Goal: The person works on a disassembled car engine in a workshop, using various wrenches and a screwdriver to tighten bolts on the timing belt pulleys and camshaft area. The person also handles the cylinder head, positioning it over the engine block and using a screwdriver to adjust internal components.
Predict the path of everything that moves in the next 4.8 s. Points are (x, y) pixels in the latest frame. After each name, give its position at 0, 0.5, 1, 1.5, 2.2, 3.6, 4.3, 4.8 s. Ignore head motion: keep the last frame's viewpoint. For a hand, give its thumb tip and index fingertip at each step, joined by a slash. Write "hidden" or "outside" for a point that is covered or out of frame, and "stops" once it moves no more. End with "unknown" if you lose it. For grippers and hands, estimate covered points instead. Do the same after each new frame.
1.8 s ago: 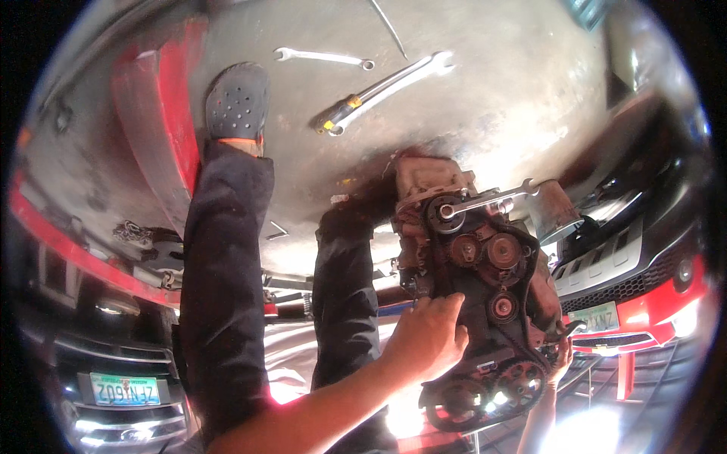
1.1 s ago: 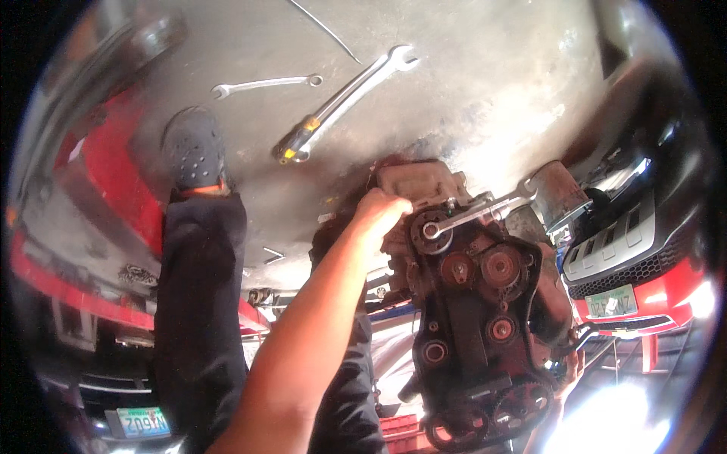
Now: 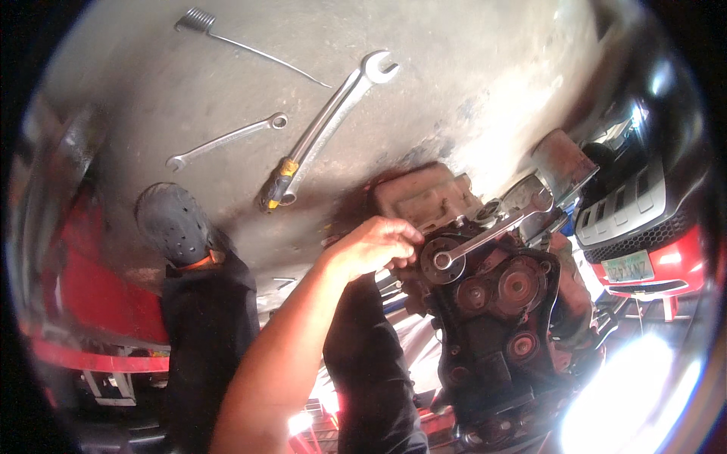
screwdriver with black and yellow handle: (304, 138) (304, 138) (304, 138) (304, 138) (295, 173) (539, 444) outside outside
left hand: (412, 249)/(417, 246) (427, 234)/(421, 241) (430, 236)/(421, 246) (427, 197)/(411, 193) (283, 128)/(278, 113) outside/(541, 449) outside outside

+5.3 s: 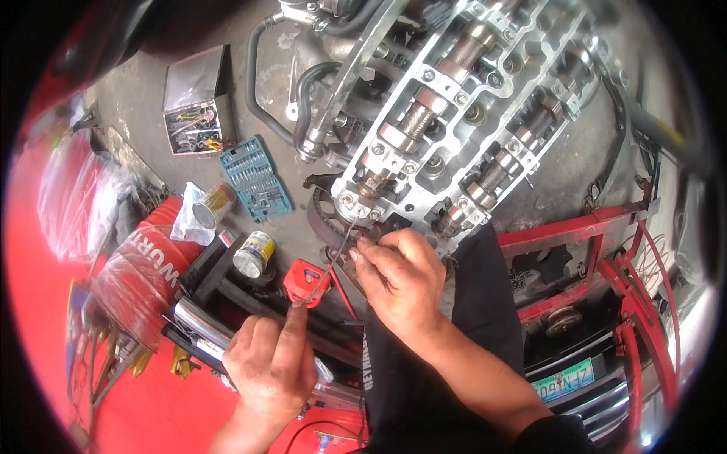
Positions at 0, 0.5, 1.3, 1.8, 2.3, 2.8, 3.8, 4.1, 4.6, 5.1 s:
screwdriver with black and yellow handle: (309, 299) (308, 296) (302, 301) (302, 304) (304, 303) (305, 301) (305, 303) (304, 303) (304, 303) (293, 303)
left hand: (298, 344)/(297, 305) (295, 338)/(297, 301) (282, 349)/(292, 309) (281, 347)/(288, 307) (285, 345)/(291, 304) (286, 347)/(291, 306) (284, 349)/(290, 308) (283, 349)/(290, 308) (283, 348)/(290, 310) (270, 334)/(284, 304)
right hand: (361, 258)/(365, 247) (364, 254)/(367, 245) (360, 263)/(363, 247) (363, 264)/(364, 248) (361, 264)/(357, 239) (362, 266)/(366, 239) (363, 268)/(361, 246) (361, 268)/(363, 246) (364, 271)/(364, 247) (396, 376)/(386, 362)

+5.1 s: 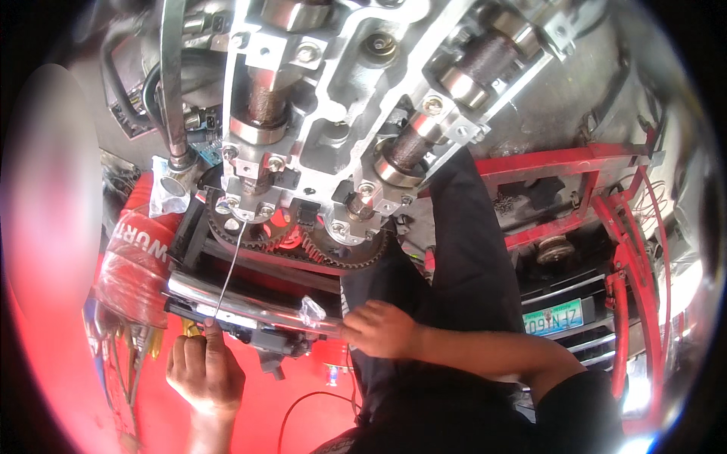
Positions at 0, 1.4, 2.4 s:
left hand: (209, 338)/(208, 315) (206, 333)/(209, 312) (234, 339)/(220, 315)
right hand: (353, 341)/(340, 328) (365, 285)/(365, 277) (377, 272)/(376, 265)

